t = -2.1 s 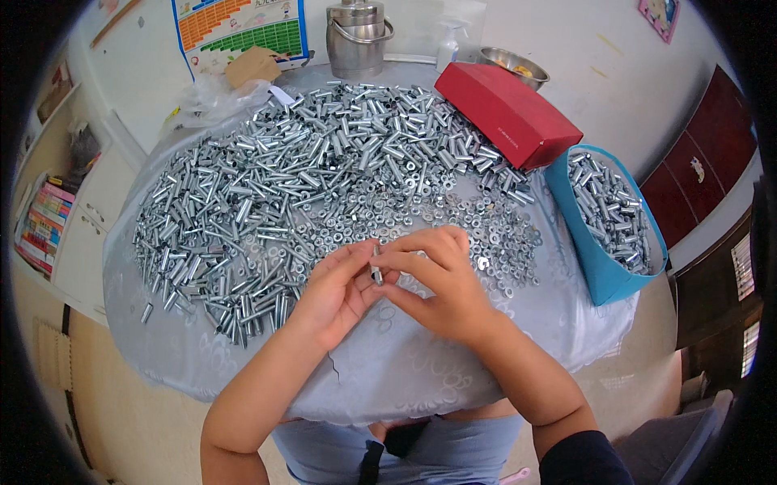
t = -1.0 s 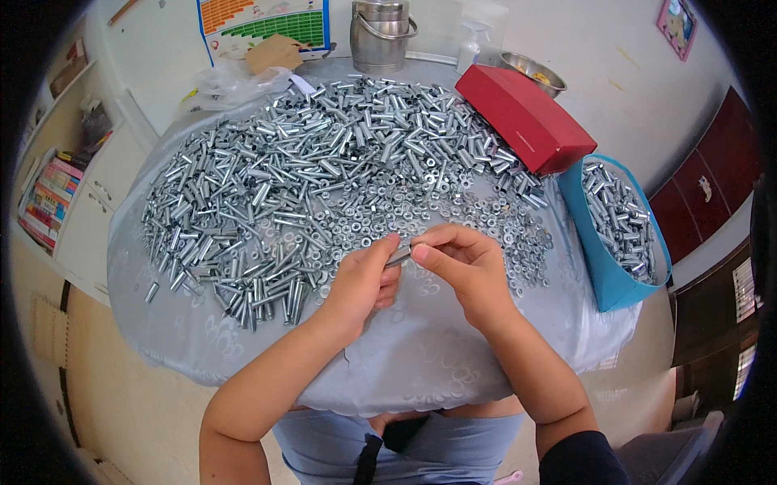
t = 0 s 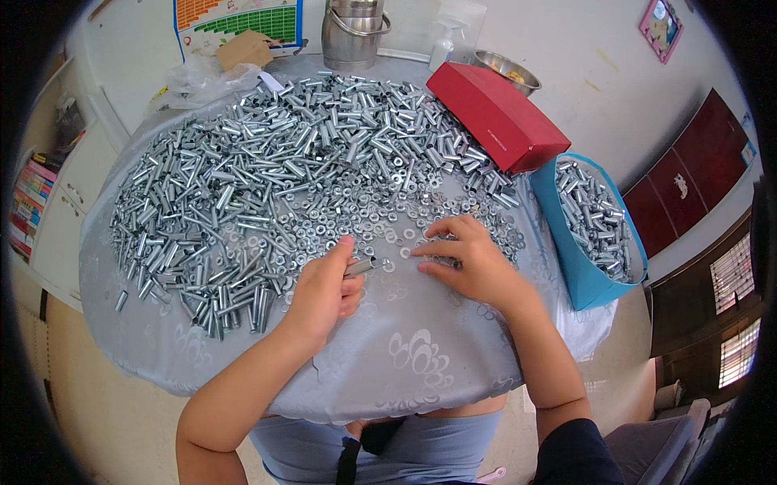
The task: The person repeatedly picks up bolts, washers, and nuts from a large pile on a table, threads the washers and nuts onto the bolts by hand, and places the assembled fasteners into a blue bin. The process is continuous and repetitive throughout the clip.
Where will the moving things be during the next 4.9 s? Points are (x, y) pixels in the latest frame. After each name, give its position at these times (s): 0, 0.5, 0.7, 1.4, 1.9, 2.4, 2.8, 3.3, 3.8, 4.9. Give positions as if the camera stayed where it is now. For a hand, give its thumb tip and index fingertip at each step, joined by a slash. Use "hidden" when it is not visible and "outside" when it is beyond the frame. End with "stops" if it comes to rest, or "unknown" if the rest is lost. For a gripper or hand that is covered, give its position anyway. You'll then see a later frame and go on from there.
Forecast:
steel bolt with sleeve: (361, 267) (358, 259) (361, 262) (377, 267) (367, 264) (369, 265) (369, 266) (373, 266) (376, 266) (380, 271)
flat steel washer: (406, 252) (392, 264) (390, 261) (395, 257) (379, 257) (380, 260) (381, 260) (384, 261) (386, 262) (392, 266)
small steel lock washer: hidden hidden hidden hidden hidden (397, 240) (401, 242) (397, 253) (403, 254) (396, 265)
left hand: (346, 235)/(334, 283) (342, 229)/(329, 280) (345, 232)/(333, 285) (356, 237)/(352, 293) (347, 232)/(343, 288) stops
right hand: (430, 268)/(422, 253) (399, 275)/(398, 263) (401, 269)/(400, 261) (407, 263)/(406, 252) (405, 269)/(394, 243) (407, 248)/(408, 238) (407, 244)/(409, 236) (407, 257)/(410, 245) (410, 259)/(414, 247) (401, 278)/(401, 257)

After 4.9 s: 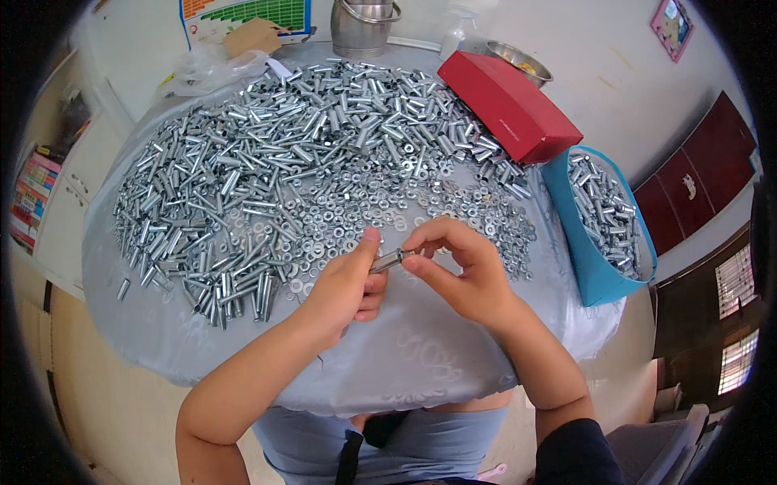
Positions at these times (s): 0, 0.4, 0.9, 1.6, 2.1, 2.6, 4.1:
steel hex nut: hidden hidden hidden hidden hidden (454, 232) (415, 264)
right hand: (410, 268)/(410, 246) (493, 228)/(491, 218) (475, 269)/(466, 250) (473, 265)/(467, 250) (473, 264)/(467, 251) (462, 239)/(464, 226) (418, 277)/(420, 258)

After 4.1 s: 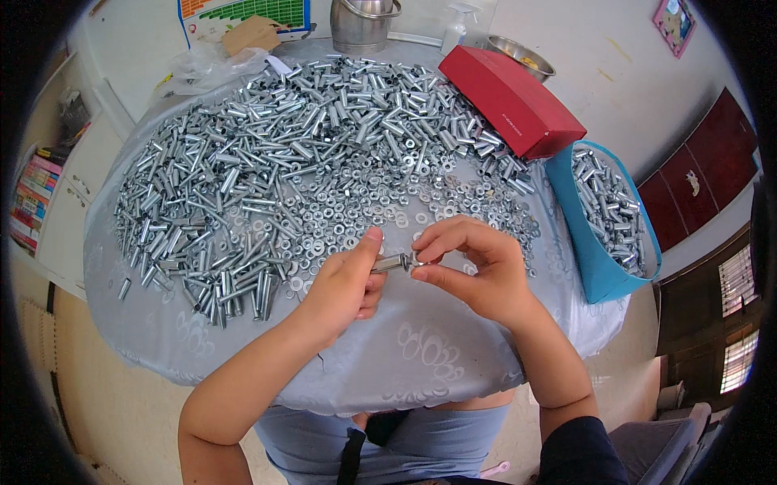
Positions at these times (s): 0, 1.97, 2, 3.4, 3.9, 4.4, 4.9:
steel bolt with sleeve: (390, 263) (395, 274) (395, 274) (398, 284) (384, 285) (392, 284) (382, 286)
flat steel washer: (404, 262) (408, 276) (408, 275) (413, 290) (408, 288) (403, 286) hidden
steel hex nut: (416, 261) (417, 277) (415, 276) (418, 291) (413, 289) (409, 287) hidden
left hand: (372, 225)/(360, 283) (377, 236)/(372, 296) (376, 236)/(371, 296) (385, 243)/(374, 300) (382, 248)/(369, 292) (384, 260)/(363, 285) (379, 267)/(354, 285)
right hand: (419, 274)/(422, 255) (418, 295)/(425, 272) (417, 295)/(425, 273) (405, 294)/(412, 282) (396, 301)/(416, 319) (392, 307)/(410, 292) (397, 289)/(417, 300)

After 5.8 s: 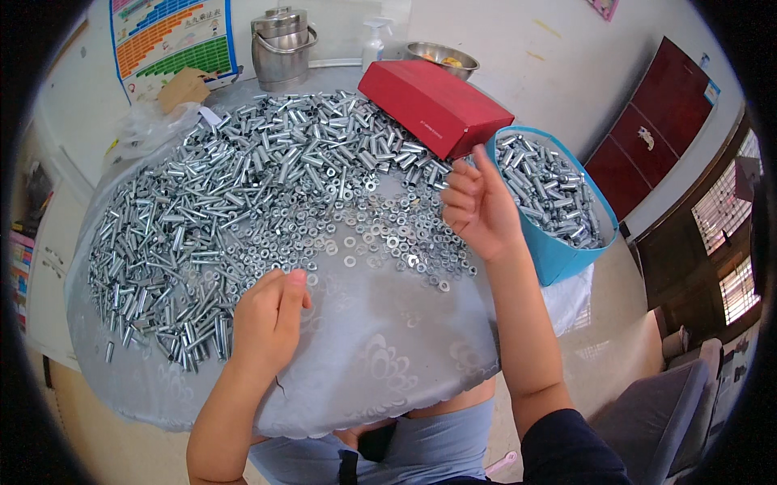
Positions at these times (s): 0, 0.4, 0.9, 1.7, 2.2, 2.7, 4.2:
steel anchor sleeve: (109, 352) (109, 352) (109, 352) (109, 352) (109, 352) (114, 349) (205, 382)
left hand: (293, 275)/(299, 308) (278, 268)/(284, 294) (174, 273)/(180, 276) (115, 350)/(105, 330) (125, 366)/(108, 349) (122, 354)/(103, 338) (222, 386)/(207, 365)
right hand: (485, 149)/(465, 169) (448, 171)/(450, 186) (401, 201)/(412, 215) (343, 297)/(346, 289) (257, 336)/(236, 328) (251, 347)/(228, 343) (254, 339)/(237, 333)

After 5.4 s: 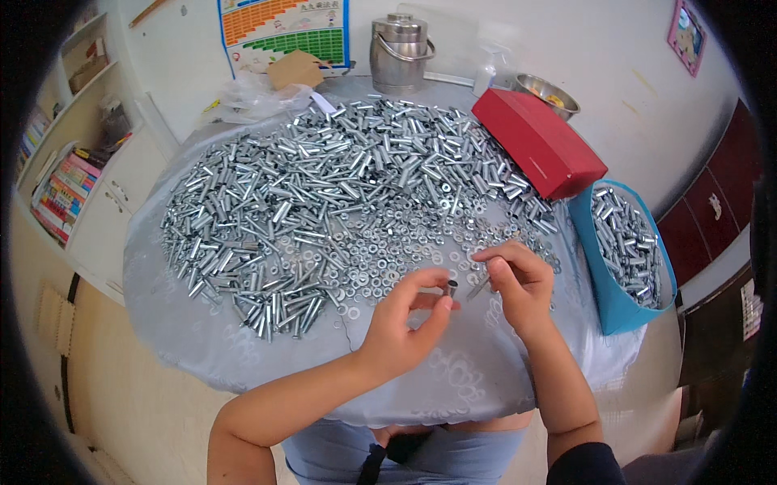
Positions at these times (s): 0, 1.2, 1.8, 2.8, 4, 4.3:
steel anchor sleeve: (449, 290) (448, 286) (452, 281) (447, 299) (424, 293) (430, 296)
threaded steel bolt: (478, 287) (464, 277) (443, 307) (439, 306) (435, 287) (441, 291)
left hand: (447, 307)/(443, 274) (434, 288)/(440, 280) (443, 291)/(447, 267) (434, 272)/(447, 307) (414, 265)/(401, 314) (418, 267)/(404, 316)
right hand: (486, 261)/(478, 253) (475, 263)/(471, 253) (461, 292)/(446, 260) (459, 290)/(456, 267) (479, 277)/(475, 261) (459, 284)/(456, 268)

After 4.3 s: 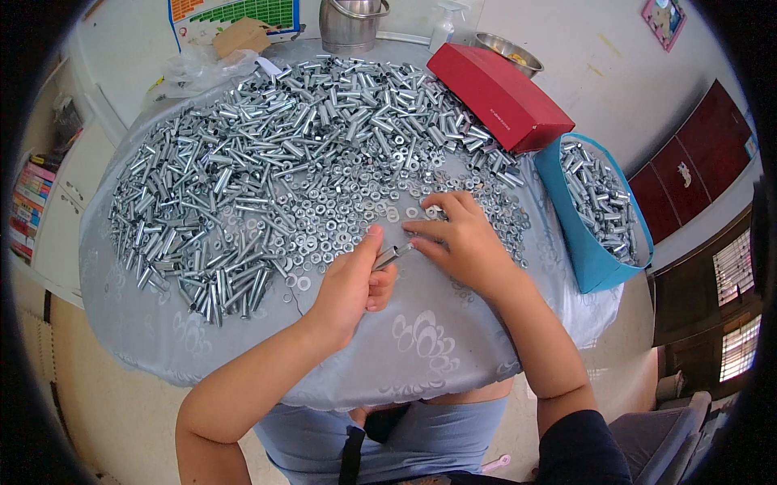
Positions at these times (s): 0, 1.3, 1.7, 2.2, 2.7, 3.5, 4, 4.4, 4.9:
flat steel washer: (410, 234) (414, 244) (419, 248) (419, 252) (413, 257) (405, 263) (395, 253) stops
left hand: (372, 226)/(360, 282) (380, 228)/(362, 286) (379, 227)/(363, 286) (385, 235)/(384, 293) (386, 236)/(380, 293) (388, 237)/(370, 288) (374, 227)/(355, 283) unknown
right hand: (420, 243)/(415, 226) (422, 255)/(420, 240) (420, 256)/(423, 241) (426, 252)/(424, 239) (424, 259)/(415, 243) (432, 274)/(417, 248) (473, 250)/(467, 232) (469, 257)/(461, 239) (468, 256)/(460, 239)

